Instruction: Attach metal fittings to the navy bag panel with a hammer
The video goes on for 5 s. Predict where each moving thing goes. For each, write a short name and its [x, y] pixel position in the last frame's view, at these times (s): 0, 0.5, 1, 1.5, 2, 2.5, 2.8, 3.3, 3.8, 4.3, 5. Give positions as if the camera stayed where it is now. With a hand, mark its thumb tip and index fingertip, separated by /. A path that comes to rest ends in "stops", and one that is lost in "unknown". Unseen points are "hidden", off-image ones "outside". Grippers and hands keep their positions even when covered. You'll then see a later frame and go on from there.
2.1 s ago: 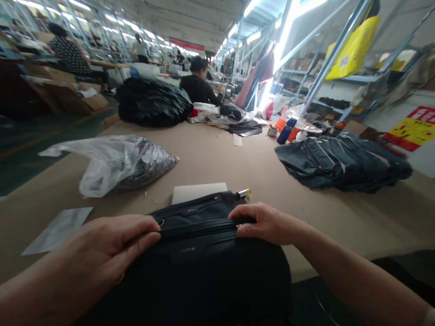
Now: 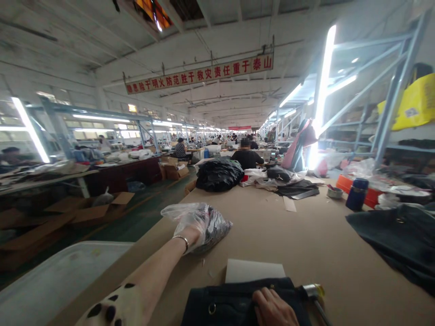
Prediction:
navy bag panel: [241, 310] [242, 315] [243, 322] outside outside outside outside outside outside outside outside
small metal fitting: hidden hidden hidden [209, 254] [262, 292] [268, 290] [270, 283] [269, 279] stops

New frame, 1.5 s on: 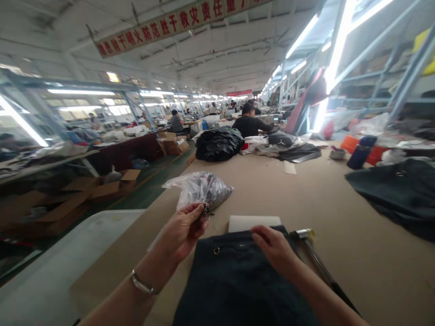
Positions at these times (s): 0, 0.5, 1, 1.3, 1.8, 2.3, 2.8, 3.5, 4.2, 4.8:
navy bag panel: [241, 285] [251, 292] [254, 292] [253, 292] [250, 290] [250, 291] [250, 291] stops
small metal fitting: [207, 211] [257, 236] [263, 235] [266, 230] [265, 228] [264, 229] [264, 229] [263, 229] [268, 232] [265, 232]
left hand: [207, 208]/[204, 208] [259, 236]/[256, 235] [265, 235]/[257, 237] [267, 226]/[264, 230] [264, 227]/[262, 230] [264, 228]/[260, 232] [261, 228]/[258, 232] [267, 222]/[264, 224] [267, 234]/[264, 236] [267, 233]/[263, 235]
right hand: [253, 238]/[250, 237] [259, 239]/[260, 237] [274, 220]/[272, 220] [269, 226]/[266, 227] [270, 225]/[265, 226] [273, 227]/[267, 227] [273, 229]/[269, 229] [263, 222]/[261, 228] [272, 233]/[271, 234] [272, 235]/[268, 232]

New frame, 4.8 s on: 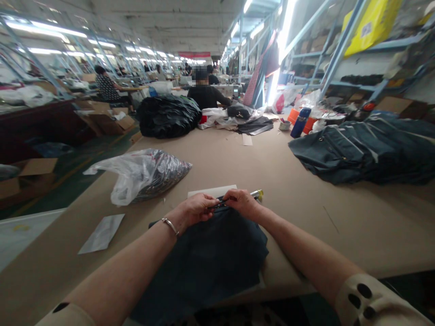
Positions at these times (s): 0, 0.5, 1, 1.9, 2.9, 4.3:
yellow-tipped hammer: [258, 197] [258, 197] [258, 197] [258, 197] [272, 216] [241, 212]
left hand: [222, 203]/[218, 205] [218, 205]/[217, 208] [207, 211]/[207, 213] [115, 169]/[118, 175] [227, 224]/[219, 204] [229, 225]/[219, 203]
right hand: [227, 203]/[223, 202] [229, 202]/[224, 202] [230, 203]/[225, 204] [230, 205]/[226, 207] [284, 229]/[276, 218] [253, 221]/[252, 224]

